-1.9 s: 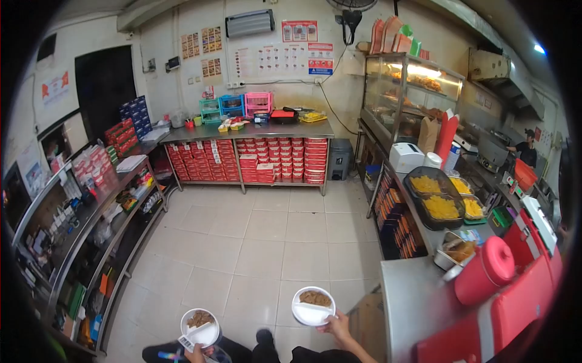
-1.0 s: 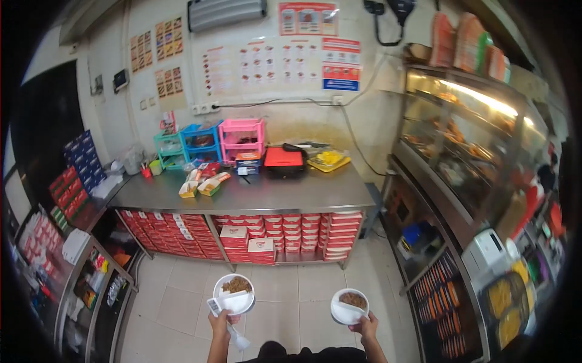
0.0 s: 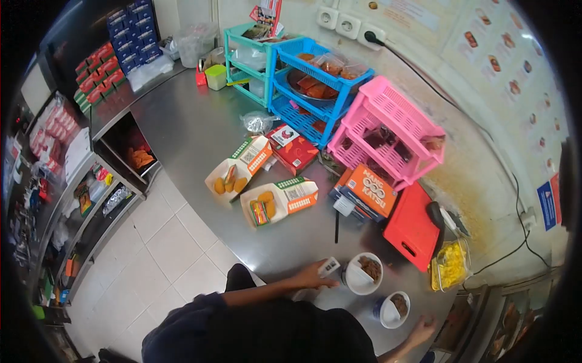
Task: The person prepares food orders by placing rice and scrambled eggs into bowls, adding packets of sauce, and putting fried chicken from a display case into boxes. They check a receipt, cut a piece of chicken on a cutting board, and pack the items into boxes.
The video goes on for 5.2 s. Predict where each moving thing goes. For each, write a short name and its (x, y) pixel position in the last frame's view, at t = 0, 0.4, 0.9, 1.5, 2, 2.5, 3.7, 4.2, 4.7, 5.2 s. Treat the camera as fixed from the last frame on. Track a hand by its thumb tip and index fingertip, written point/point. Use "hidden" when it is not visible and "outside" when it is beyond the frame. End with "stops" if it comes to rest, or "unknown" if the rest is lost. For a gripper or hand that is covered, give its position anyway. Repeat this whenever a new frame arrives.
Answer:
long printed order receipt: (324, 271) (231, 175) (271, 195) (234, 203) (240, 206) (233, 210) (302, 152) (327, 157) (311, 183) (294, 212)
white, orange and green snack box: (277, 201) (276, 201) (270, 211) (268, 235) (277, 231) (275, 231) (333, 188) (373, 181) (353, 182) (319, 205)
left hand: (336, 279)/(336, 261) (236, 171)/(247, 172) (272, 197)/(291, 175) (250, 247)/(276, 227) (270, 248)/(293, 228) (263, 249)/(286, 229) (312, 191)/(353, 184) (355, 195)/(381, 166) (342, 198)/(337, 162) (311, 217)/(310, 192)
right hand: (425, 314)/(432, 314) (299, 198)/(318, 203) (294, 225)/(309, 212) (266, 255)/(276, 252) (253, 241)/(260, 244) (305, 250)/(313, 249) (335, 225)/(333, 225) (340, 228)/(349, 229) (344, 186)/(356, 165) (318, 201)/(329, 187)

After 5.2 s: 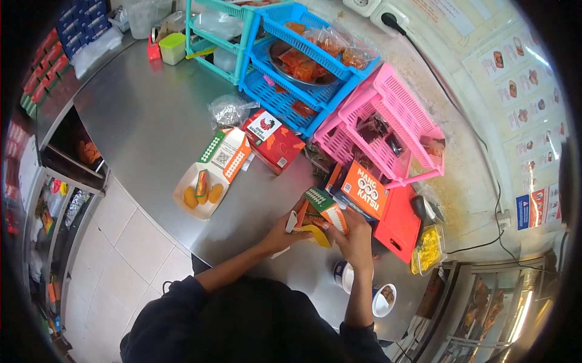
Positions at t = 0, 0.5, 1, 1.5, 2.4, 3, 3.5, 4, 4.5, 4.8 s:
long printed order receipt: (289, 227) (299, 249) (317, 191) (208, 142) (178, 181) (178, 188) (176, 199) (266, 212) (297, 201) (295, 211)
white, orange and green snack box: (317, 218) (326, 207) (372, 186) (376, 190) (376, 190) (376, 190) (376, 190) (376, 190) (367, 201) (362, 201)
white, orange and green snack box: (213, 172) (213, 172) (213, 172) (215, 174) (230, 192) (230, 193) (231, 196) (318, 211) (389, 186) (380, 181)
left hand: (310, 234)/(304, 201) (314, 220)/(308, 185) (311, 201)/(321, 182) (208, 149)/(211, 131) (231, 217)/(245, 184) (237, 216)/(246, 182) (234, 218)/(243, 188) (299, 233)/(306, 180) (346, 172)/(329, 164) (344, 185)/(322, 175)
right hand: (325, 224)/(334, 204) (303, 238)/(337, 205) (358, 206)/(377, 181) (226, 165)/(247, 158) (242, 215)/(246, 218) (223, 216)/(229, 215) (248, 212)/(250, 207) (325, 210)/(328, 203) (412, 192)/(395, 186) (396, 187)/(378, 179)

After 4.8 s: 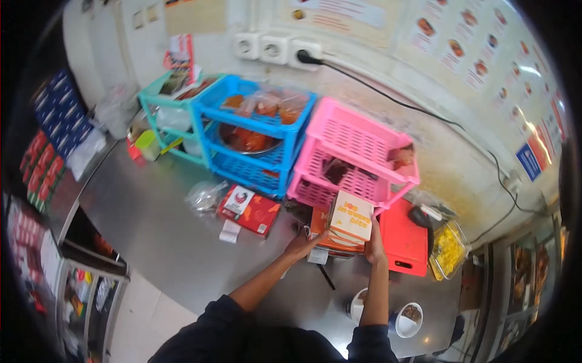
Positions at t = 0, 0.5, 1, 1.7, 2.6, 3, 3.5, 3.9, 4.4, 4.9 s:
long printed order receipt: (287, 267) (197, 279) (100, 217) hidden (340, 281) (309, 270) (368, 276) (378, 289) (343, 298) (334, 295)
white, orange and green snack box: (346, 240) hidden hidden hidden hidden hidden (109, 176) stops
white, orange and green snack box: (351, 218) (219, 264) (104, 177) hidden hidden hidden (101, 171) stops
stack of orange and blue katsu boxes: (332, 235) (219, 271) (123, 201) hidden hidden hidden (124, 188) stops
metal serving spoon: hidden hidden hidden hidden (443, 254) (450, 238) (449, 249) (449, 259) (383, 317) (377, 313)
left hand: (323, 231)/(306, 226) (204, 278)/(207, 274) (104, 192)/(109, 194) unknown
right hand: (375, 214)/(359, 212) (246, 265)/(257, 255) (114, 179)/(133, 180) unknown

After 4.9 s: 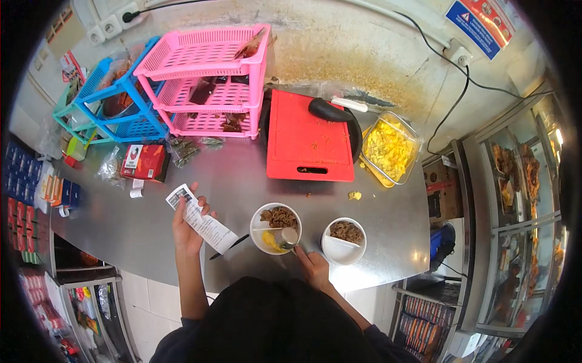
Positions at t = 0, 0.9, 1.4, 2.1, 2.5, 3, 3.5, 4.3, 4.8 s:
long printed order receipt: (203, 221) (265, 213) (370, 182) (335, 233) (324, 252) (323, 260) (287, 272) (106, 209) (115, 178)
metal serving spoon: (290, 238) (377, 146) (361, 155) (403, 175) (342, 244) (355, 240) (398, 164) hidden hidden
left hand: (179, 195)/(195, 181) (250, 187)/(261, 171) (373, 160)/(372, 163) (349, 216)/(345, 200) (327, 253)/(316, 232) (330, 254)/(320, 232) (299, 265)/(300, 250) (89, 193)/(100, 176) (108, 161)/(123, 151)
right hand: (304, 257)/(299, 244) (378, 149)/(378, 153) (377, 163)/(378, 164) (418, 180)/(413, 185) (357, 273)/(360, 259) (362, 271)/(365, 262) (407, 181)/(404, 183) (210, 148)/(206, 144) (185, 154)/(190, 152)

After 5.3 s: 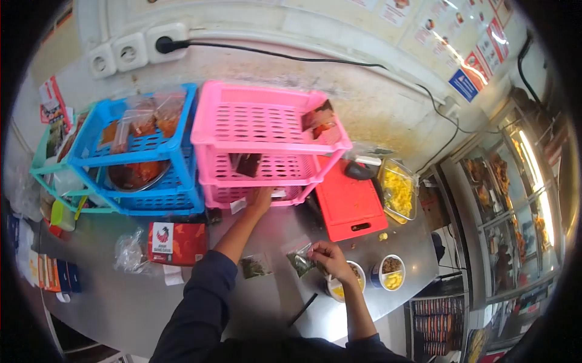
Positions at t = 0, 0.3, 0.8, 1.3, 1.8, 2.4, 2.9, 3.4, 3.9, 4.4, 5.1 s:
paper bowl of beef with divider: (346, 281) (346, 281) (346, 281) (346, 281) (346, 281) (346, 281) (346, 281) (346, 281) (338, 281) (334, 284) (333, 281)
long printed order receipt: (240, 204) (270, 207) (330, 274) (319, 299) (286, 301) (306, 291) (378, 303) (333, 322) (336, 313) (339, 317) (340, 324)
clear packet of green seasoning: (302, 260) (314, 252) (354, 285) (341, 289) stops
small packet of red sauce: hidden (278, 208) (341, 271) (342, 286) hidden hidden (340, 287) stops
sauce and seasoning packets: hidden hidden hidden hidden hidden (339, 276) (384, 271) (384, 276) (392, 281) stops
thin black stick: (303, 309) (303, 309) (303, 309) (303, 309) (303, 309) (303, 309) (303, 309) (303, 309) (303, 309) (303, 309) (291, 319)
left hand: (267, 191)/(271, 183) (274, 209)/(275, 201) (341, 276)/(340, 269) (333, 297)/(342, 289) (303, 295)/(310, 280) (321, 288)/(317, 277) (385, 303)/(383, 301) (334, 318)/(318, 317) (342, 317)/(335, 306) (341, 319)/(342, 307) unknown
right hand: (310, 251)/(309, 251) (327, 248)/(325, 247) (359, 280)/(364, 270) (353, 294)/(356, 289) (284, 217)/(283, 208) (346, 266)/(348, 262) (381, 268)/(387, 260) (390, 284)/(386, 282) (349, 262)/(347, 261) (351, 267)/(345, 267) (291, 318)/(288, 314)

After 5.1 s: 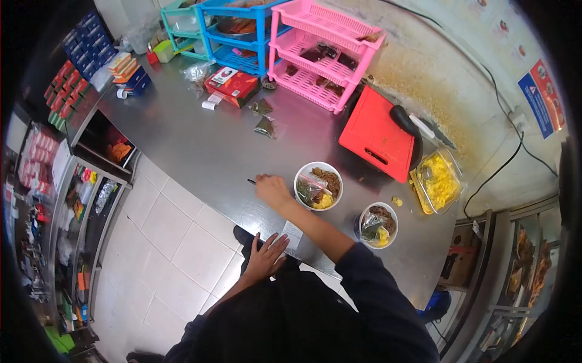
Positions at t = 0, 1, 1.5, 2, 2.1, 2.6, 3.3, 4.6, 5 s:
thin black stick: (257, 182) hidden hidden hidden hidden hidden hidden hidden (243, 138)
printed order receipt: hidden hidden (36, 225) (36, 225) (36, 225) (39, 214) (59, 271) (95, 288) (198, 238)
right hand: (258, 184)/(259, 180) (246, 163)/(259, 148) (74, 208)/(72, 200) (35, 217)/(35, 210) (35, 219)/(36, 212) (38, 217)/(39, 212) (55, 270)/(59, 267) (136, 334)/(141, 336) (247, 341)/(254, 338)

